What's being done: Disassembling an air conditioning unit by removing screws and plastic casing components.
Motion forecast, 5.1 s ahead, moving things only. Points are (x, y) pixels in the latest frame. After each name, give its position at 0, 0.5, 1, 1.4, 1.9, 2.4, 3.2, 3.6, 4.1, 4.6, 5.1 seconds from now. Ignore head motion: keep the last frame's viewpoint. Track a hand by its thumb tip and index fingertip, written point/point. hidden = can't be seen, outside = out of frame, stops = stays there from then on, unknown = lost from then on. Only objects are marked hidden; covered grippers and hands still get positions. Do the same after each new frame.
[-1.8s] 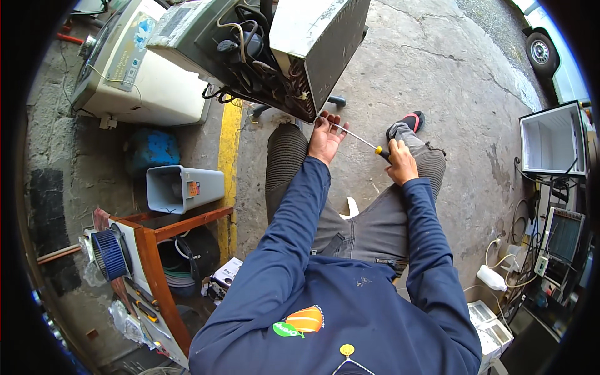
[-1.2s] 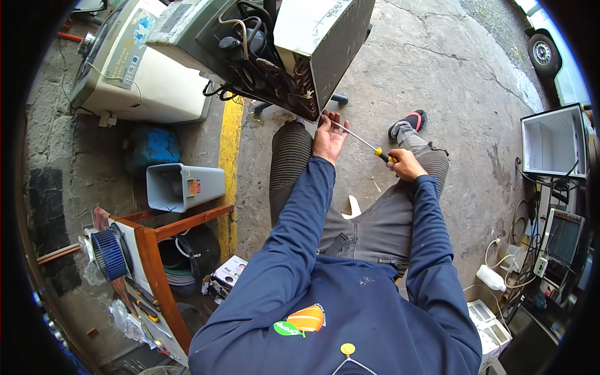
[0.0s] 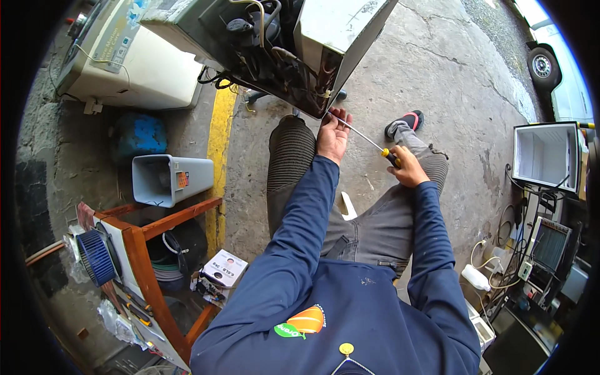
yellow and black screwdriver: (377, 146) (374, 145) (370, 144) (372, 144) (373, 144) (372, 144) (373, 145) (374, 143) (375, 134) (377, 133) (372, 149)
left hand: (335, 115)/(331, 108) (343, 116)/(344, 111) (339, 113)/(343, 110) (336, 112)/(342, 110) (333, 111)/(339, 109) (333, 112)/(340, 111) (335, 112)/(339, 111) (339, 112)/(342, 110) (338, 110)/(341, 108) (334, 111)/(332, 108) (338, 123)/(341, 118)
right hand: (394, 168)/(392, 153) (391, 168)/(391, 152) (392, 164)/(395, 149) (388, 165)/(395, 148) (388, 160)/(395, 151) (386, 158)/(391, 156) (379, 156)/(385, 148) (380, 161)/(385, 153) (389, 151)/(393, 140) (388, 149)/(390, 139) (375, 162)/(374, 155)

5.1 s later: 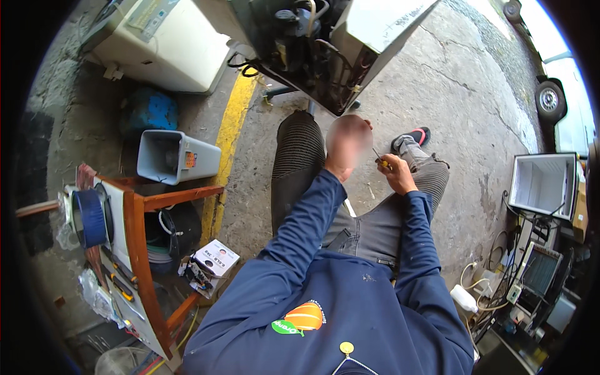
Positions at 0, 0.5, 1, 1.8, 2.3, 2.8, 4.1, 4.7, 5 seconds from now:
yellow and black screwdriver: (379, 157) (344, 150) (329, 144) (324, 163) (320, 177) (330, 153) (436, 159) (428, 190) (421, 205)
opened air conditioner unit: (317, 41) (317, 41) (317, 41) (317, 41) (317, 41) (317, 41) (323, 35) (319, 33) (310, 29)
left hand: (354, 125)/(357, 121) (220, 185)/(214, 178) (145, 338)/(145, 338) (172, 368)/(167, 371) (179, 186)/(180, 180) (223, 136)/(222, 128) (266, 72)/(274, 73) (265, 71)/(274, 70) (276, 81)/(272, 76)
right hand: (381, 169)/(380, 163) (352, 163)/(346, 162) (338, 155)/(337, 155) (334, 164)/(335, 162) (317, 185)/(317, 178) (319, 180)/(327, 171) (429, 160)/(438, 146) (424, 197)/(431, 188) (419, 203)/(425, 193)

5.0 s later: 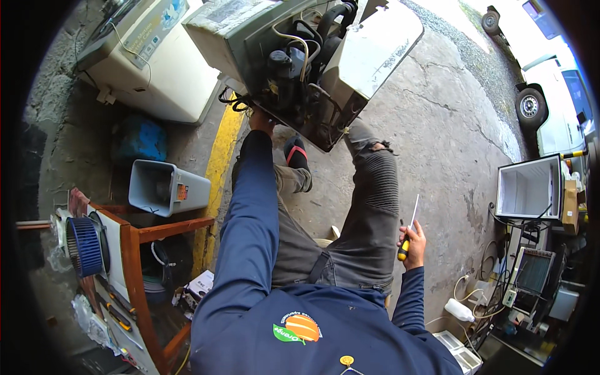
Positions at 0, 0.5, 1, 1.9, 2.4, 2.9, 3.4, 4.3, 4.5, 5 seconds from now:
yellow and black screwdriver: (410, 230) hidden hidden hidden (384, 236) (382, 235) (422, 204) (360, 170) stops
left hand: (268, 113)/(265, 108) (273, 114)/(265, 108) (262, 107)/(265, 106) (273, 115)/(267, 106) (268, 122)/(262, 113) (300, 127)/(299, 122) (324, 131)/(327, 129) (364, 119)/(370, 121) stops
right hand: (408, 228)/(414, 218) (407, 229)/(413, 220) (401, 240)/(406, 229) unknown

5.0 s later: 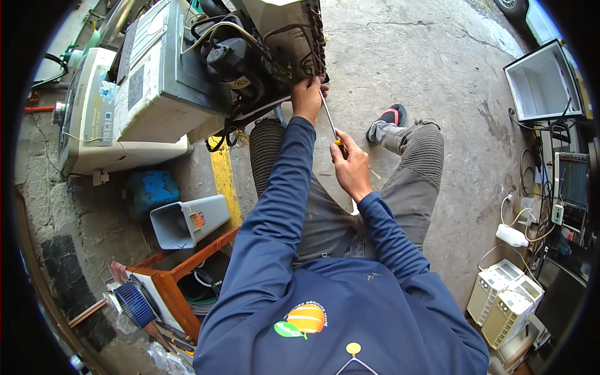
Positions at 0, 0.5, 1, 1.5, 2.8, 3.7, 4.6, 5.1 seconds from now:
yellow and black screwdriver: (335, 134) (334, 135) (333, 138) (336, 139) (339, 138) (340, 139) (349, 152) (363, 157)
right hand: (334, 147)/(335, 132) (337, 153)/(337, 131) (339, 157)/(333, 136) (347, 165)/(338, 153) (346, 168)/(347, 162) (353, 159)/(352, 156) (366, 188)/(362, 184) (380, 197)/(374, 193)

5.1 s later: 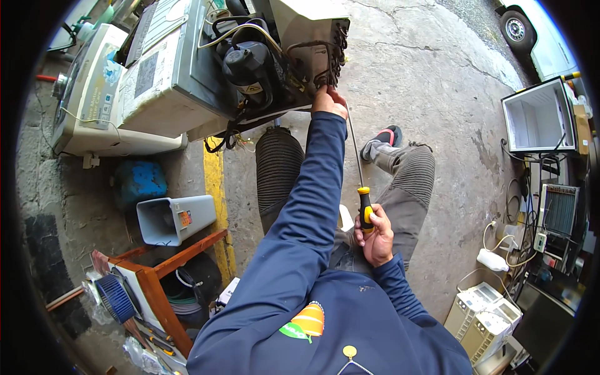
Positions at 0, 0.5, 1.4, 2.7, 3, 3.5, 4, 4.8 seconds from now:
yellow and black screwdriver: (361, 176) (366, 178) (367, 153) (354, 142) stops
left hand: (321, 96)/(325, 94) (321, 104)/(324, 103) (336, 81)/(347, 75) (332, 71)/(347, 73) (335, 74)/(345, 72) (332, 73)/(331, 80) (329, 71)/(343, 83) (334, 73)/(349, 83)
right hand: (373, 216)/(367, 212) (376, 219)/(370, 212) (386, 204)/(380, 190) (354, 190)/(362, 170) (360, 177)/(356, 152) (353, 179)/(361, 148) (349, 192)/(353, 160) (357, 184)/(368, 159)

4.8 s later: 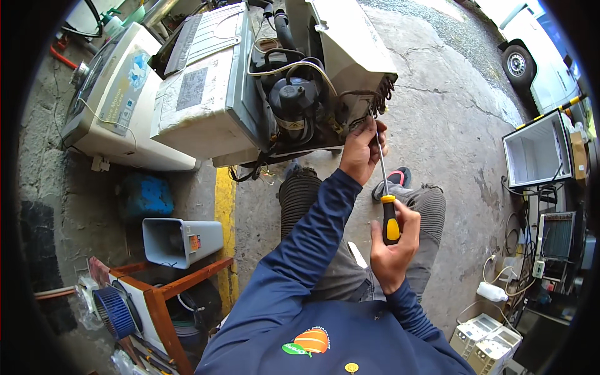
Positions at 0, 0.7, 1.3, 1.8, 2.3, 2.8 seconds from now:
left hand: (370, 119)/(383, 129) (371, 119)/(383, 128) (375, 122)/(383, 132) (372, 125)/(378, 134) (366, 123)/(373, 128) (366, 113)/(371, 112)
right hand: (387, 222)/(400, 201) (389, 232)/(388, 212) (386, 226)/(396, 207) (387, 229)/(385, 211) (378, 230)/(377, 211) (375, 229)/(388, 207)

